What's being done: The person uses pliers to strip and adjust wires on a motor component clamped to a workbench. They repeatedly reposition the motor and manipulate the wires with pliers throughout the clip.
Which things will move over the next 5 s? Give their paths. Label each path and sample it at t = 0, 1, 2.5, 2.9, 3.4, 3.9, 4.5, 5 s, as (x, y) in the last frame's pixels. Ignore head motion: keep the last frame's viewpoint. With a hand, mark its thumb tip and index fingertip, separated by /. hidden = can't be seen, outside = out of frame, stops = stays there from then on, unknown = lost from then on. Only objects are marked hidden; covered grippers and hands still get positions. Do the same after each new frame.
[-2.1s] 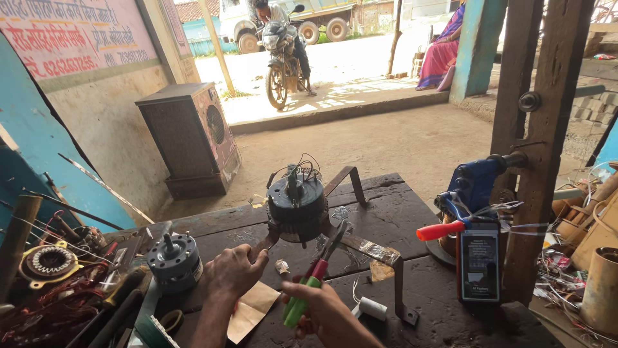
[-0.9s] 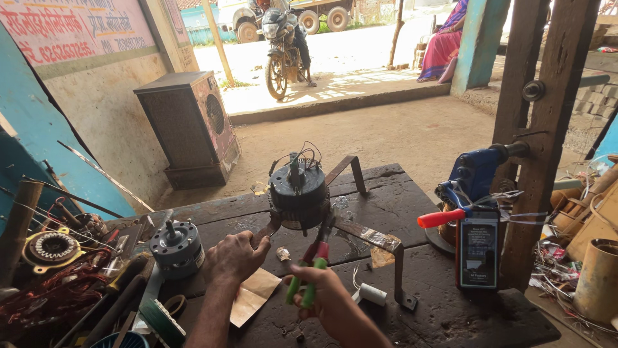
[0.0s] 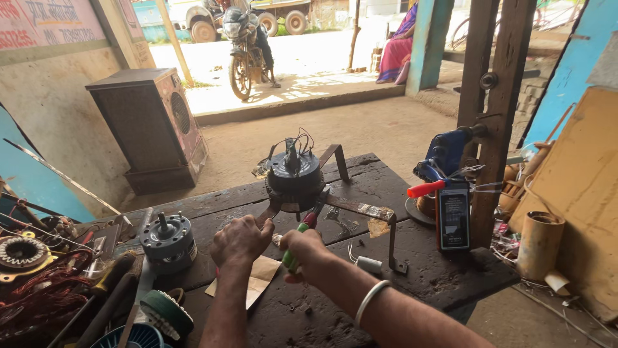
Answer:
pliers with green and red handles: (309, 221) (320, 261) (332, 245) (334, 246) (327, 249) (323, 240) (325, 265) (331, 245)
dark blue motor with three-legged bracket: (294, 179) (299, 196) (301, 196) (305, 194) (305, 193) (306, 194) (307, 201) (306, 200)
left hand: (270, 222)/(252, 233) (273, 247)/(260, 258) (300, 221)/(278, 222) (308, 220)/(282, 233) (308, 219)/(282, 230) (309, 220)/(282, 231) (309, 225)/(286, 238) (309, 222)/(282, 235)
right hand: (280, 243)/(287, 245) (291, 285)/(307, 283) (310, 270)/(319, 272) (312, 268)/(323, 269) (303, 273)/(311, 279) (295, 260)/(303, 261) (301, 283)/(312, 270) (302, 268)/(309, 272)

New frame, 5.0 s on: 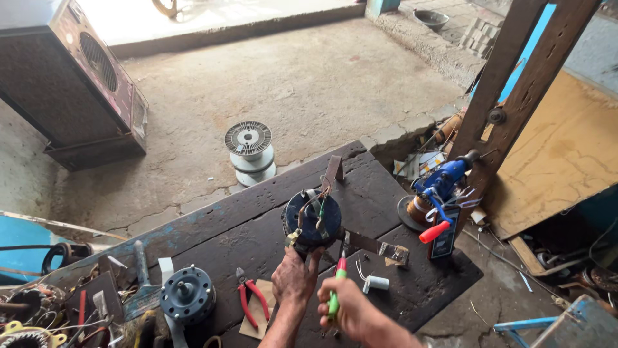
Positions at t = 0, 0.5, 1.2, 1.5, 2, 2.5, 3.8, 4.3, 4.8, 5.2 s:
pliers with green and red handles: (342, 265) (339, 272) (337, 270) (335, 272) (342, 282) (381, 274) (378, 264) (387, 277) (384, 264) (384, 261)
right hand: (322, 292)/(325, 291) (321, 305)/(328, 294) (317, 300)/(320, 297) (314, 302)/(320, 298) (327, 310)/(330, 289) (391, 289)/(373, 294) (400, 285)/(385, 287) (403, 292)/(386, 300) (400, 274)/(385, 289) (399, 264)/(388, 284)

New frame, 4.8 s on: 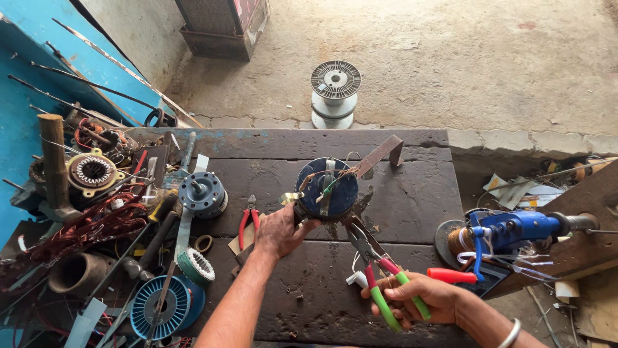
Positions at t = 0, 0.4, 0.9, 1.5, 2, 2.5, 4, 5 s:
pliers with green and red handles: (380, 271) (380, 268) (377, 266) (377, 272) (377, 273) (362, 297) (349, 313) (376, 279)
dark blue motor with three-legged bracket: (326, 189) (326, 188) (325, 187) (325, 187) (328, 188) (331, 187) (336, 207) (314, 210)
left hand: (320, 223)/(295, 211) (320, 222)/(296, 212) (317, 221)/(294, 209) (318, 222)/(295, 209) (320, 224)/(296, 207) (305, 231)/(303, 213) (302, 274)/(303, 278) (295, 270)/(295, 263)
right hand: (388, 290)/(368, 292) (392, 280)/(372, 290) (389, 295)/(368, 289) (382, 304)/(370, 292) (379, 303)/(365, 290) (361, 337)/(348, 318) (328, 338)/(328, 308) (368, 280)/(388, 269)

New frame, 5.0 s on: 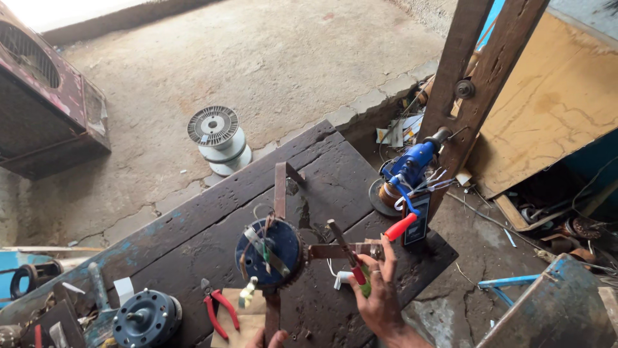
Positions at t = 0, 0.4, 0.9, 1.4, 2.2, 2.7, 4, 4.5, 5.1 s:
pliers with green and red handles: (355, 270) (320, 272) (312, 176) (265, 162) (356, 257) (318, 313) (303, 320) (289, 317) (292, 302)
dark blue motor with three-legged bracket: (269, 251) (261, 244) (272, 248) (271, 240) (275, 223) (274, 220) (277, 201) (270, 225) (267, 268)
left hand: (287, 316)/(283, 310) (264, 317)/(262, 312) (280, 305)/(275, 304) (290, 285)/(286, 282) (307, 288)/(310, 293) (278, 280)/(306, 285) (300, 301)/(317, 308) (291, 303)/(297, 282) (332, 320)/(308, 345)
right hand: (351, 275)/(358, 255) (322, 276)/(326, 261) (300, 189)/(299, 186) (254, 169)/(252, 173) (357, 283)/(342, 277) (332, 333)/(309, 337) (324, 334)/outside (293, 320)/(269, 332) (298, 313)/(278, 313)

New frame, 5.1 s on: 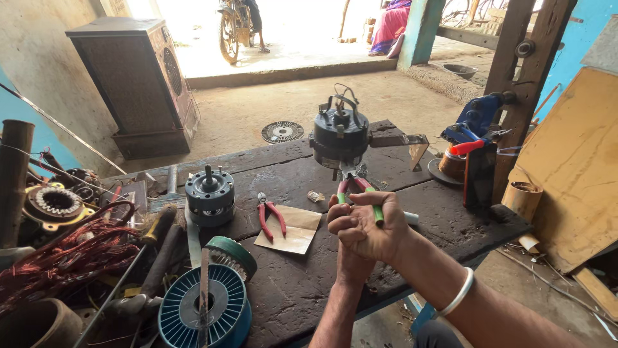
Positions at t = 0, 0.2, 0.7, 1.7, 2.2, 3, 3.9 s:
pliers with green and red handles: (353, 185) (356, 185) (349, 181) (393, 195) (392, 188) (431, 214) (432, 208)
left hand: (388, 227)/(363, 228) (389, 228)/(368, 225) (381, 229)/(361, 207) (371, 234)/(367, 248) (370, 235)/(366, 249) (364, 234)/(360, 252) (358, 230)/(367, 243)
right hand: (357, 195)/(335, 199) (359, 197)/(338, 200) (340, 196)/(336, 203) (408, 215)/(393, 211) (402, 197)/(395, 207) (433, 227)/(438, 224) (431, 221)/(441, 210)

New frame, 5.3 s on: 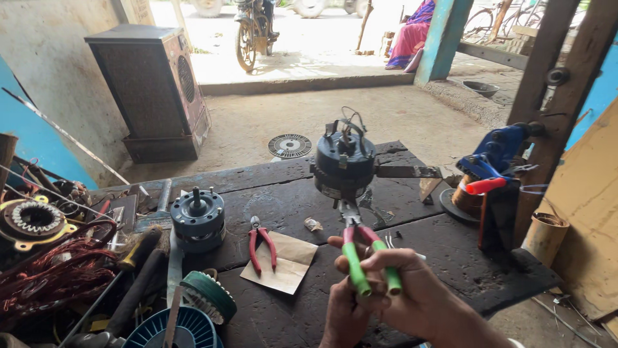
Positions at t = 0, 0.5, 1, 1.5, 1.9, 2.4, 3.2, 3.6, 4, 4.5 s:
pliers with green and red handles: (358, 235) (384, 239) (361, 225) (358, 224) (359, 222) (356, 224) (359, 220) (359, 219) (362, 219) (400, 277)
left hand: (382, 297)/(381, 291) (383, 289)/(383, 286) (381, 292)/(381, 285) (373, 290)/(369, 297) (372, 288)/(372, 294) (374, 287)/(355, 276) (377, 282)/(377, 280) stops
right hand: (371, 262)/(335, 242) (406, 274)/(367, 249) (383, 252)/(346, 229) (376, 248)/(342, 233) (373, 244)/(338, 236) (369, 224)/(334, 231) (369, 221)/(343, 228) (367, 223)/(342, 230) (367, 220)/(342, 232) (422, 308)/(373, 297)

